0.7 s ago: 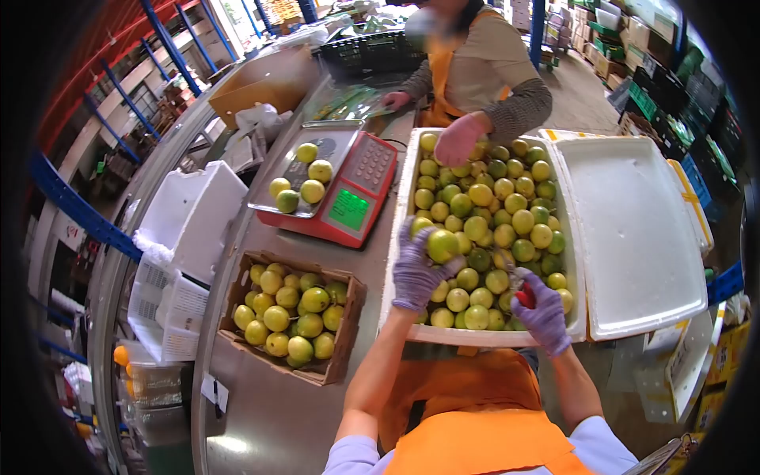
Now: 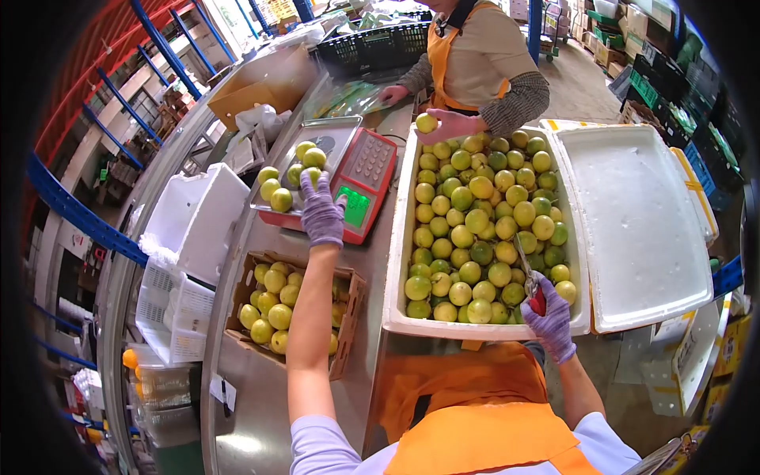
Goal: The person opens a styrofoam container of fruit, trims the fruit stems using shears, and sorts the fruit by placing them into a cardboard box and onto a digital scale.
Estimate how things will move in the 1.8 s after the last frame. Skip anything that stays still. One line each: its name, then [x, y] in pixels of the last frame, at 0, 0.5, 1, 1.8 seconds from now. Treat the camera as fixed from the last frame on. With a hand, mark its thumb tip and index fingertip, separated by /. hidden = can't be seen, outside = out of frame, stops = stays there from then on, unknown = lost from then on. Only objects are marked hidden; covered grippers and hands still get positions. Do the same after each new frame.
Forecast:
red-handled shears: [531, 280] [582, 270] [653, 396] [490, 284]
yellow-green passion fruit: [418, 287] [430, 283] [441, 279] [452, 256]
left hand: [341, 197]/[318, 175] [434, 290]/[433, 270] [442, 294]/[441, 258] [460, 269]/[435, 223]
right hand: [525, 305]/[533, 276] [571, 309]/[558, 267] [628, 448]/[617, 433] [489, 311]/[501, 283]

